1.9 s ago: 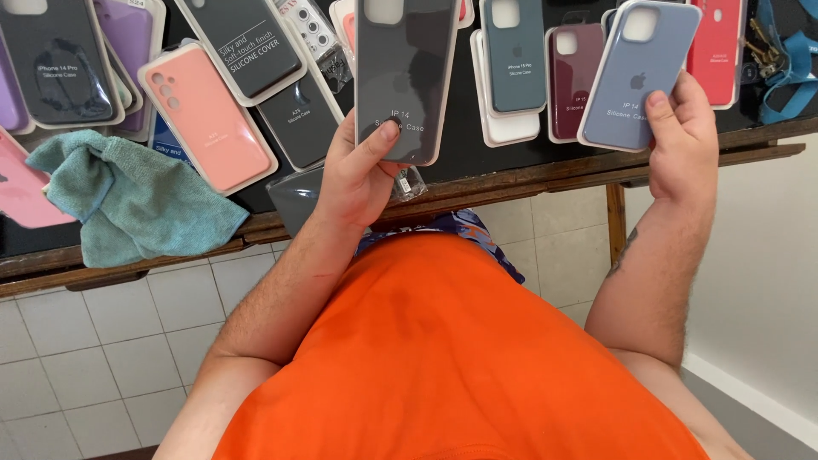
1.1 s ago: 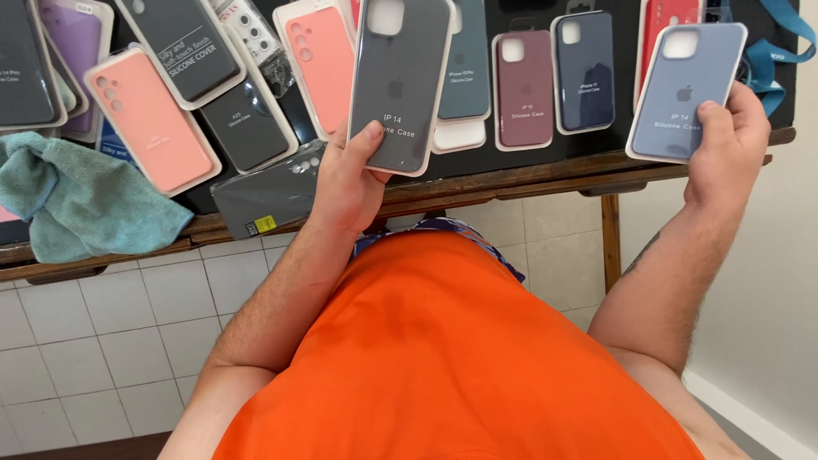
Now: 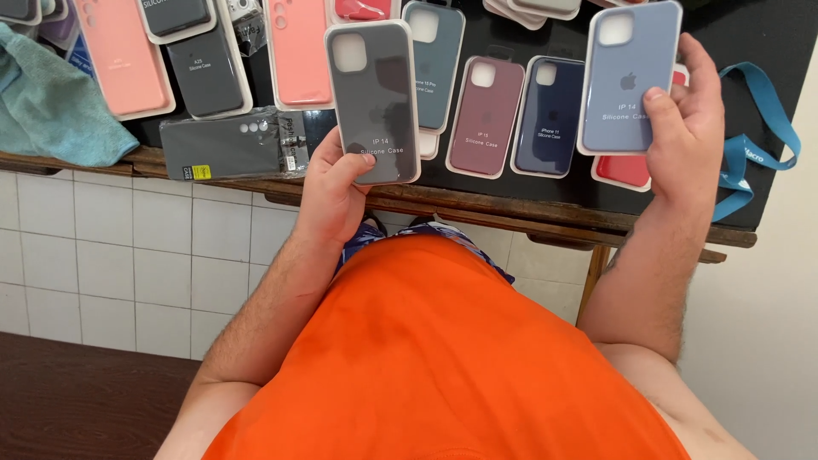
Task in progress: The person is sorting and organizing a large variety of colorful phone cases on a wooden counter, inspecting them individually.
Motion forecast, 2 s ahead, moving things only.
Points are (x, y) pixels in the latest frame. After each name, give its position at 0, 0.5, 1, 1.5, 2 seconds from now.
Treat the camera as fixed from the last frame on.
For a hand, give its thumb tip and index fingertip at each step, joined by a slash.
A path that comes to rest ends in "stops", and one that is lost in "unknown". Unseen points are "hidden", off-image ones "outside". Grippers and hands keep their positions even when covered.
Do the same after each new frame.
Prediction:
light blue iPhone 14 case: (629, 79) (632, 46) (636, 6) (636, 6) hidden
dark grey iPhone 14 case: (373, 102) (383, 110) (459, 100) (566, 75) outside
left hand: (369, 159)/(375, 128) (376, 164)/(382, 136) (437, 159)/(449, 121) (494, 150)/(513, 106) (461, 161)/(477, 121)

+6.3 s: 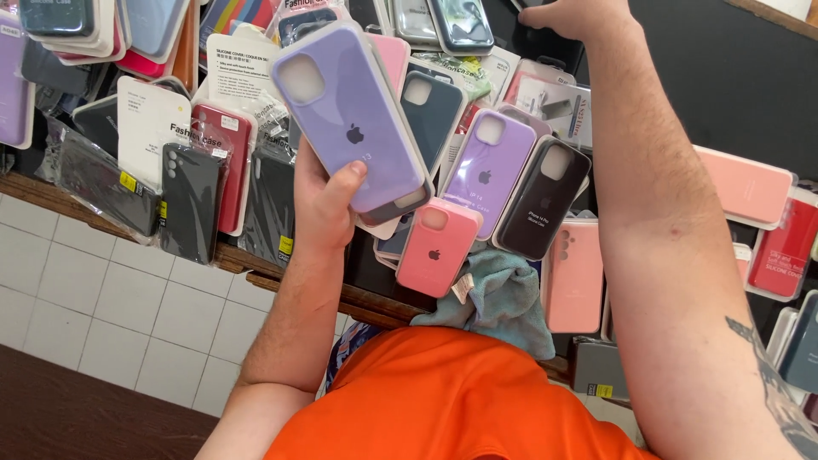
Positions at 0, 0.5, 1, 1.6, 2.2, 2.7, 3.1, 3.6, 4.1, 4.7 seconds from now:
black iPhone 14 Pro Max case: hidden (599, 68) (758, 296) outside outside outside outside outside outside outside
lavender iPhone 13 case: (350, 124) (370, 132) (608, 266) outside outside outside outside outside outside outside
dark teal iPhone 13 Pro Max case: hidden hidden hidden outside (811, 328) (781, 264) outside outside outside outside
left hand: (358, 163)/(340, 115) (378, 176)/(359, 125) (587, 305)/(589, 241) (808, 446)/(808, 374) outside outside/(806, 278) (817, 349)/(796, 286) outside (817, 335)/(796, 266) outside/(804, 278)
right hand: (523, 21)/outside (595, 154)/(657, 52) (730, 350)/(760, 321) outside outside outside outside outside outside outside

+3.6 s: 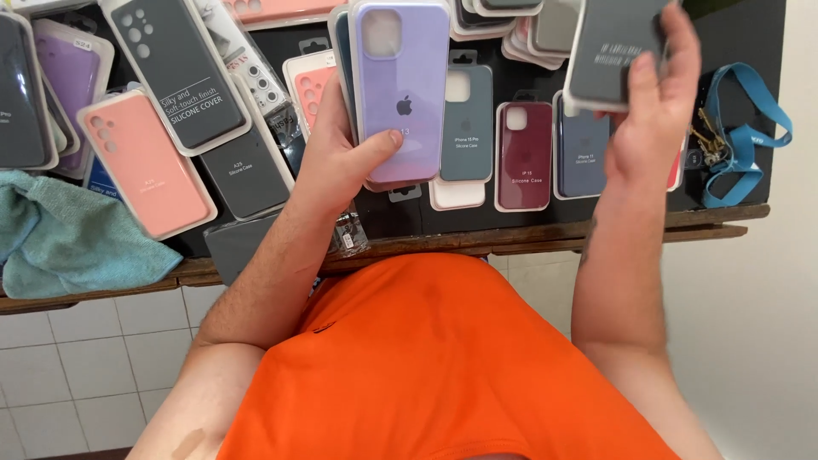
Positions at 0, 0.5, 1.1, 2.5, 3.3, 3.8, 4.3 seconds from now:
black iPhone 14 Pro Max case: (619, 28) (608, 4) (582, 19) (567, 35) (567, 35) hidden hidden
lavender iPhone 13 case: (401, 95) (393, 94) (403, 97) (514, 140) (497, 128) (417, 121) (421, 105)
dark teal iPhone 13 Pro Max case: (343, 66) (335, 68) (345, 72) (415, 84) (515, 57) (598, 34) (566, 42)
left hand: (396, 131)/(375, 69) (388, 135)/(362, 66) (395, 138)/(375, 77) (424, 120)/(415, 91) (449, 140)/(454, 111) (385, 96)/(395, 78) (392, 91)/(400, 72)
right hand: (644, 54)/(676, 16) outside (574, 37)/outside (528, 166)/(539, 144) (545, 155)/(540, 130) (673, 2)/outside unknown

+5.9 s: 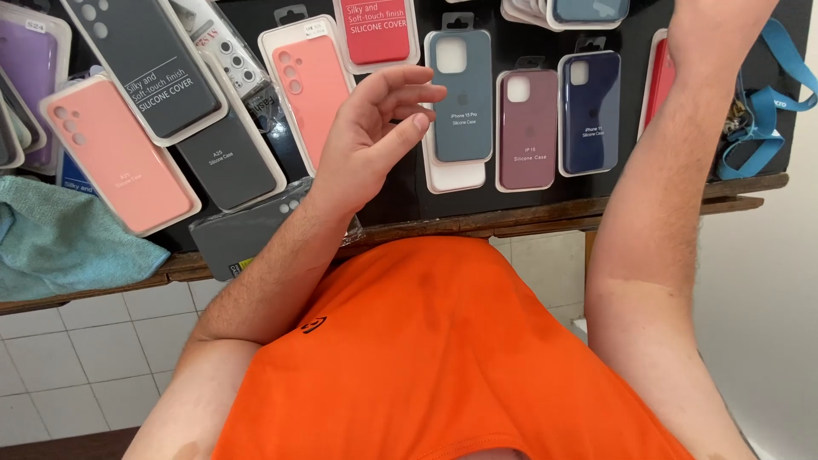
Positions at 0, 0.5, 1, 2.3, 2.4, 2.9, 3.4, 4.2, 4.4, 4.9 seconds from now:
pink Apple-logo case: hidden hidden hidden outside outside outside outside outside (0, 96) outside
black iPhone 14 Pro case: outside outside outside outside outside outside (20, 78) (124, 45) (94, 65) (89, 52)
turquoise iPhone 15 Pro case: hidden hidden hidden hidden hidden hidden hidden (13, 93) (13, 93) (25, 106)
left hand: (423, 116)/(429, 78) (442, 120)/(449, 84) (451, 181)/(466, 113) (339, 213)/(318, 190) (282, 214)/(256, 190) (49, 239)/(16, 218) outside outside outside outside

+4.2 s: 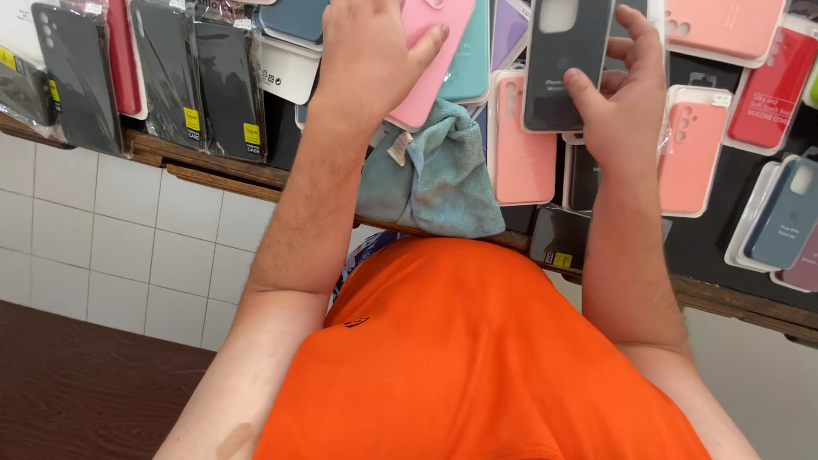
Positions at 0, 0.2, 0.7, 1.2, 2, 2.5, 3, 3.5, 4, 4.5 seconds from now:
pink Apple-logo case: (428, 54) (430, 55) (418, 67) (495, 79) (659, 87) (662, 114) (742, 248) outside outside outside
purple iPhone 14 case: hidden hidden hidden (443, 90) (613, 62) (622, 82) (717, 134) outside outside outside
turquoise iPhone 15 Pro case: (470, 61) (470, 61) (471, 75) (513, 66) (602, 49) (610, 63) (657, 136) (817, 238) hidden hidden
black iPhone 15 Pro case: hidden hidden hidden hidden (436, 42) (420, 59) (574, 134) (809, 230) (817, 201) (817, 191)
left hand: (440, 26)/(408, 0) (447, 30)/outside (439, 41)/outside (453, 42)/outside (439, 102)/(425, 16) (390, 30)/outside (591, 110)/(597, 75) outside/(803, 237) outside/(792, 223) outside/(796, 120)
right hand: (575, 73)/(620, 13) (543, 63)/(558, 20) (448, 37)/outside (524, 46)/(523, 9) (718, 51)/(676, 5) (713, 74)/(668, 35) (744, 194)/(707, 169) outside outside outside

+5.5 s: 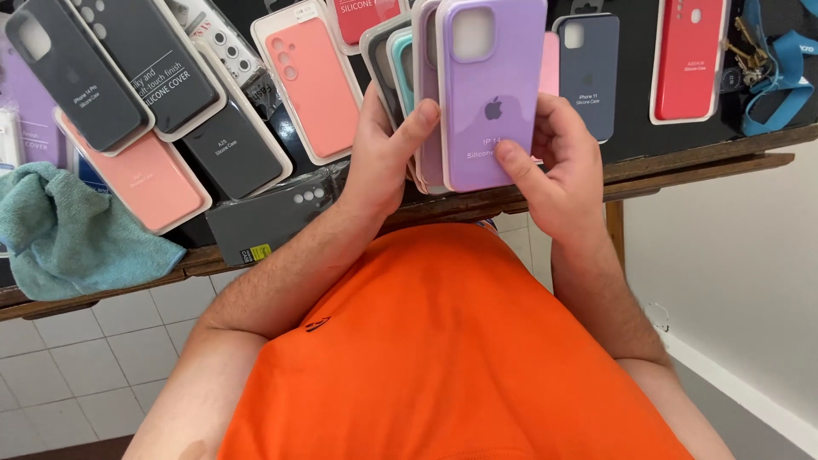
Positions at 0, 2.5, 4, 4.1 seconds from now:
mauve iPhone 14 Pro case: (431, 89) (415, 62) hidden hidden
turquoise iPhone 15 Pro case: (404, 77) (344, 37) (400, 83) (406, 78)
black iPhone 15 Pro case: (377, 57) (316, 31) (322, 39) (328, 38)
left hand: (430, 104)/(419, 69) (374, 63)/(368, 37) (361, 59)/(367, 41) (369, 56)/(374, 35)
right hand: (504, 143)/(511, 103) (488, 66)/(494, 19) unknown

